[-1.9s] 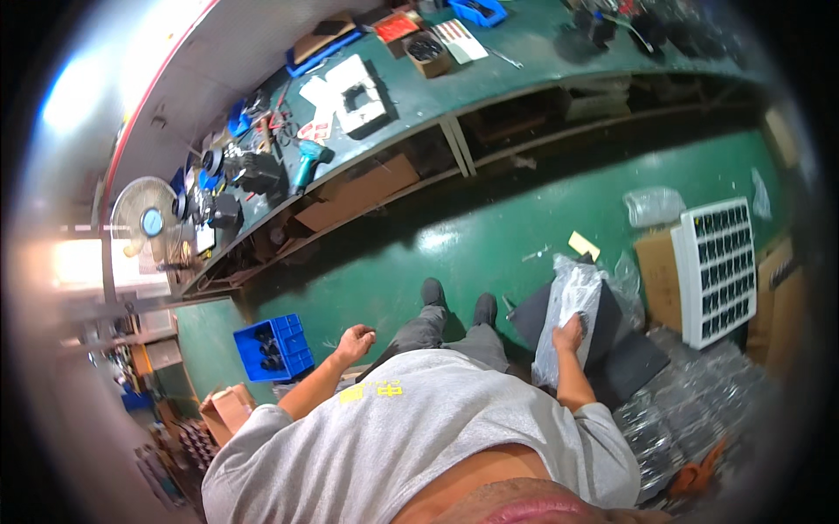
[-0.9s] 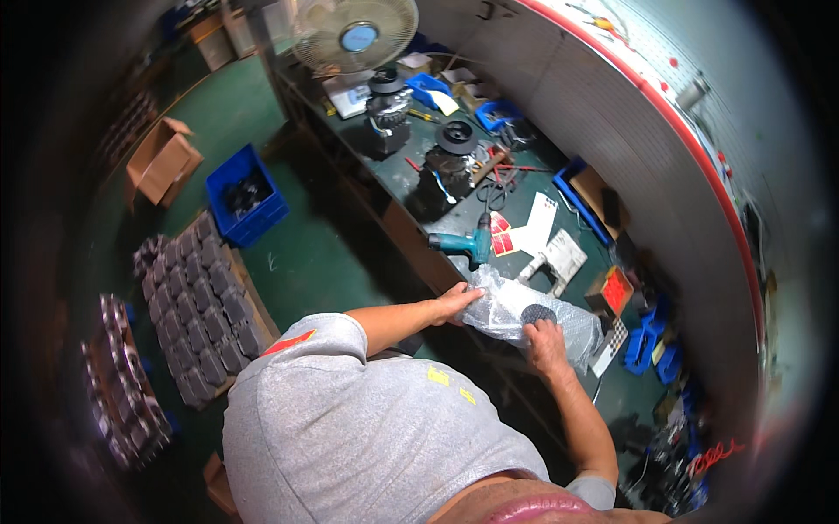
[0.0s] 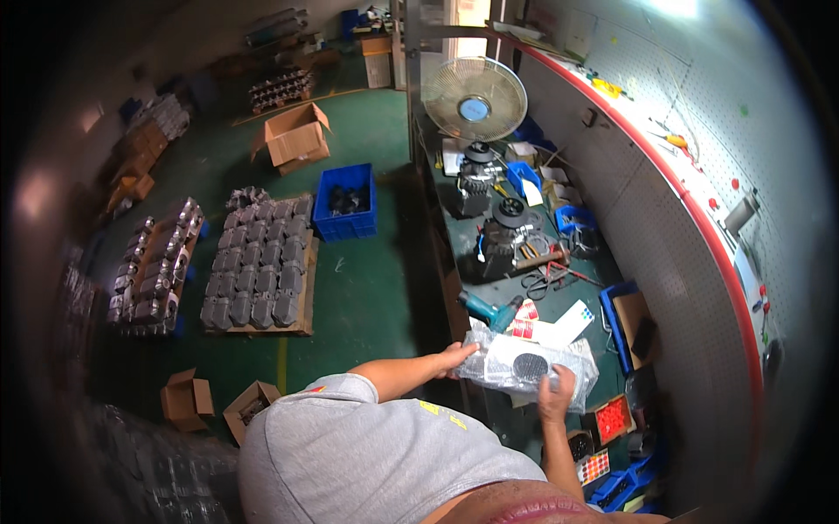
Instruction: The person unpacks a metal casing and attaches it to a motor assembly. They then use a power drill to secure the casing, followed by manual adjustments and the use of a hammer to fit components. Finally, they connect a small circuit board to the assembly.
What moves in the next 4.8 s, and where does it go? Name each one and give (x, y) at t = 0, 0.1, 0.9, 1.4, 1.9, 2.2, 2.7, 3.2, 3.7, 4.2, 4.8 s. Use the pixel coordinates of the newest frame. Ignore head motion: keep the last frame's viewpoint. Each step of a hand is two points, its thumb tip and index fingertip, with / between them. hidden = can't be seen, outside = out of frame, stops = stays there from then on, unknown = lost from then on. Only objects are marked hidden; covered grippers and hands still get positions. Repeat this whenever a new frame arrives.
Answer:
clear bubble wrap bag: (527, 365) (527, 365) (526, 369) (525, 369) (525, 370) (528, 370) (523, 368) (521, 371) (323, 346) hidden hidden
silver casing half with oval hole: (530, 365) (529, 367) (530, 369) (529, 368) (529, 370) (531, 370) (527, 368) (524, 373) (534, 382) (522, 379) hidden
left hand: (480, 345)/(477, 352) (479, 346)/(477, 354) (481, 345)/(478, 354) (481, 345)/(477, 353) (479, 345)/(475, 355) (482, 346)/(478, 356) (478, 345)/(475, 354) (470, 340)/(474, 342) (271, 322)/(262, 316) (467, 337)/(461, 351) (486, 362)/(487, 336)
right hand: (547, 378)/(555, 366) (577, 376)/(586, 369) (591, 388)/(587, 390) (590, 389)/(584, 390) (591, 391)/(582, 394) (593, 396)/(588, 394) (589, 376)/(589, 369) (586, 372)/(582, 375) (601, 383)/(594, 385) (593, 372)/(587, 371) (607, 344)/(600, 341)

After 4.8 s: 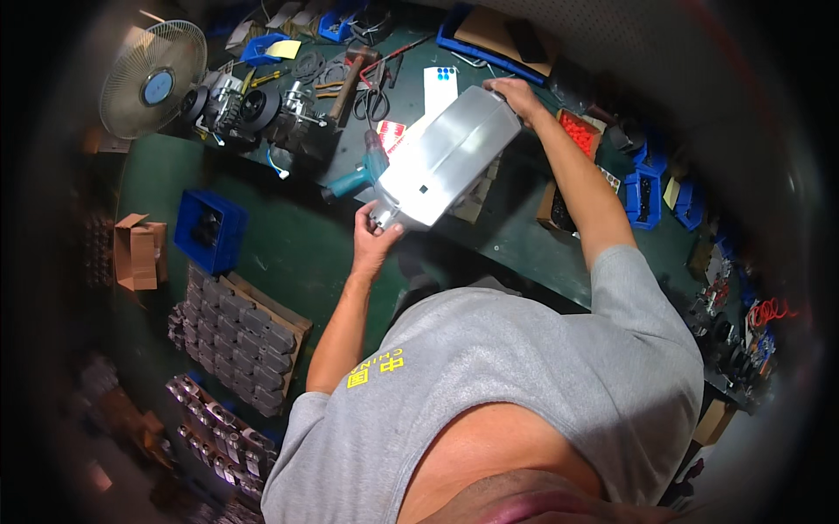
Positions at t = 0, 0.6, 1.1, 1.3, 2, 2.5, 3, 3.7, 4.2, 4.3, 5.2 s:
plain silver casing cover: (446, 155) (469, 164) (470, 156) stops
teal cordless drill: (363, 176) (363, 176) (363, 176) (363, 176) (378, 173) (377, 165) (367, 202) (420, 229) (464, 210) (465, 207) (449, 197)
left hand: (402, 229)/(379, 204) (444, 241)/(400, 199) (451, 232)/(415, 209) (449, 234)/(415, 208) (368, 188)/(365, 160) (376, 184)/(367, 157) (372, 223)/(375, 197) (400, 236)/(418, 209) (441, 216)/(449, 199) (442, 214)/(448, 197) (426, 213)/(441, 198)
right hand: (493, 83)/(483, 86) (495, 78)/(490, 76) (488, 67)/(485, 63) (509, 72)/(508, 69) (464, 240)/(465, 243) (440, 227)/(442, 228) (428, 220)/(428, 221) (431, 222)/(421, 224) (426, 220)/(420, 218) (426, 219)/(420, 218) (456, 226)/(461, 224)

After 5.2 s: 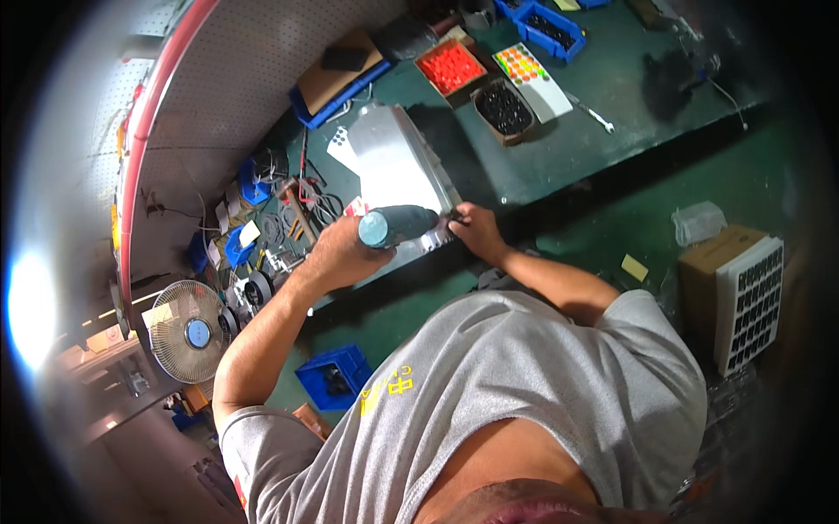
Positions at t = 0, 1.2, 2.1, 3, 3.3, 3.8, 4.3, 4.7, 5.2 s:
teal cordless drill: (391, 227) (322, 248) (316, 219) (292, 179) (285, 126) (284, 124) (275, 155) (334, 215) (376, 229)
left hand: (387, 253)/(389, 232) (358, 247)/(345, 235) (345, 212)/(342, 205) (320, 189)/(313, 176) (301, 149)/(305, 142) (298, 146)/(304, 139) (300, 173)/(295, 156) (350, 224)/(337, 213) (387, 244)/(371, 229)
right hand: (453, 223)/(455, 217) (513, 169)/(513, 166) (474, 236)/(478, 236) (461, 236)/(468, 232) (453, 235)/(463, 233) (450, 236)/(461, 233) (451, 232)/(463, 228) (450, 235)/(461, 231) (454, 238)/(462, 235)

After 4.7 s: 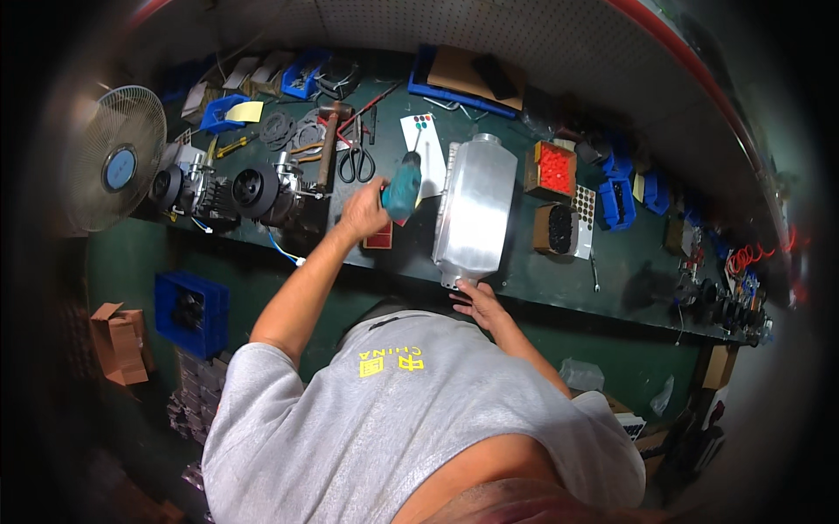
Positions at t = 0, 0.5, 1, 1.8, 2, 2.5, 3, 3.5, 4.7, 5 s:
plain silver casing cover: (477, 208) (477, 208) (477, 208) (513, 199) (539, 211) (585, 271) (614, 268) (617, 270) (628, 277) (628, 277)
teal cordless drill: (401, 191) (390, 222) stops
finned motor assembly with black fan: (279, 195) (279, 195) (279, 195) (279, 195) (279, 195) (279, 195) (279, 195) (279, 195) (287, 206) (307, 217)
left hand: (392, 206)/(387, 185) (378, 240)/(377, 216) (450, 143)/(446, 124) (511, 102)/(506, 104) (519, 118)/(513, 112) (586, 214)/(578, 195) (525, 281)/(518, 264) (378, 307)/(380, 314) (274, 220)/(308, 208) (286, 217)/(311, 203)
right hand: (459, 282)/(458, 281) (460, 286)/(457, 286) (458, 284)/(448, 299) (513, 280)/(496, 282) (558, 289)/(551, 293) (602, 316)/(594, 309) (606, 309)/(604, 305) (621, 317)/(610, 313) (306, 219)/(302, 192) (321, 227)/(324, 200)

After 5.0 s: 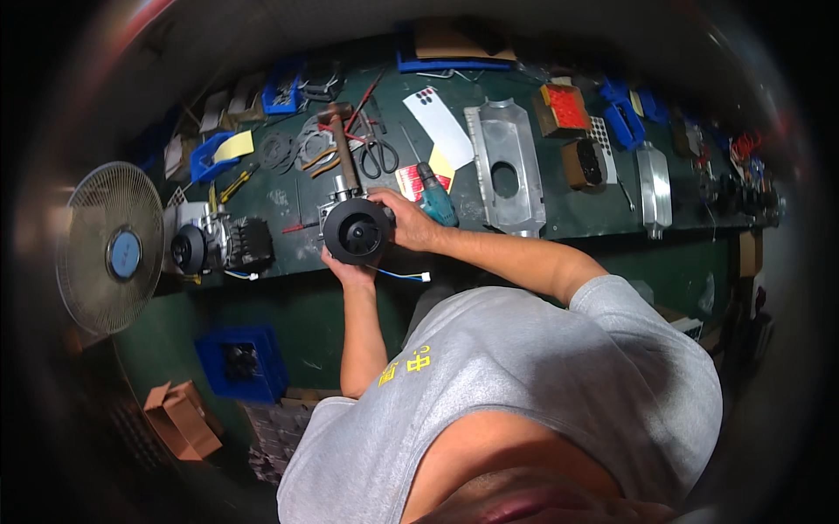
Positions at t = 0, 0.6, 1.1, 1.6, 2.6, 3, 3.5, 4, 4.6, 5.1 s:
finned motor assembly with black fan: (355, 225) (372, 172) (471, 145) (483, 157) (497, 169) (505, 173) (512, 166) stops
left hand: (328, 235)/(348, 211) (325, 177)/(341, 168) (501, 117)/(442, 85) (523, 138)/(478, 95) (461, 218)/(457, 227) (485, 214)/(479, 222) (483, 218)/(475, 219) (471, 224)/(463, 226) (435, 280)/(429, 279) (429, 242)/(428, 242)
right hand: (374, 231)/(367, 203) (414, 219)/(402, 222) (472, 200)/(460, 207) (496, 198)/(491, 203) (527, 203)/(523, 213) (524, 210)/(524, 211) (532, 211)/(530, 210) (535, 209)/(530, 213) (574, 201)/(570, 206) (570, 233)/(566, 234)

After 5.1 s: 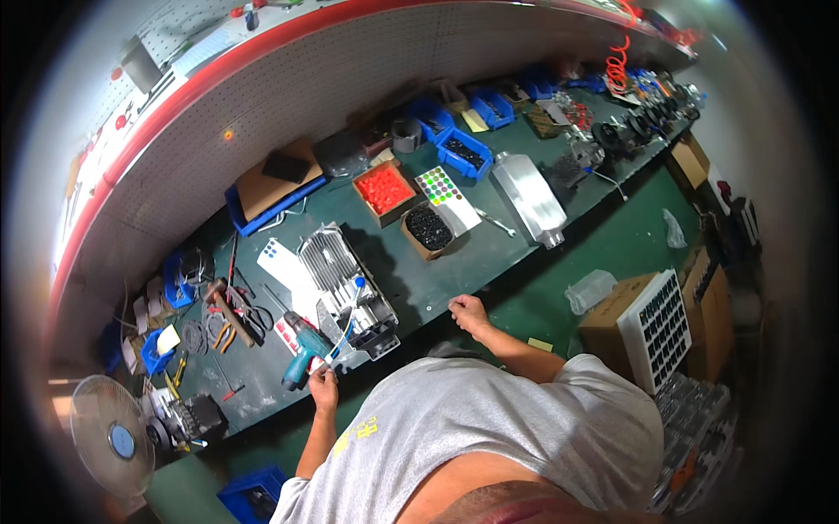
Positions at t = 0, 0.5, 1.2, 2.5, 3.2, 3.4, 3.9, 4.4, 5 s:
small black rubber piece: hidden hidden hidden hidden (385, 253) (366, 291) (324, 330) (341, 333) hidden
small black rubber piece: hidden hidden hidden hidden (389, 252) (370, 287) (364, 299) (384, 312) (390, 307)
left hand: (330, 370)/(331, 370) (310, 373)/(312, 373) (365, 431)/(363, 436) (395, 445)/(393, 451) (367, 288)/(363, 283) (368, 296)/(367, 292) (326, 330)/(327, 332) (343, 333)/(344, 340) (344, 332)/(338, 340)
right hand: (450, 303)/(448, 304) (468, 271)/(466, 273) (504, 124)/(506, 121) (521, 91)/(523, 89) (392, 247)/(385, 244) (374, 283)/(369, 281) (367, 296)/(364, 293) (388, 308)/(382, 306) (393, 302)/(388, 302)

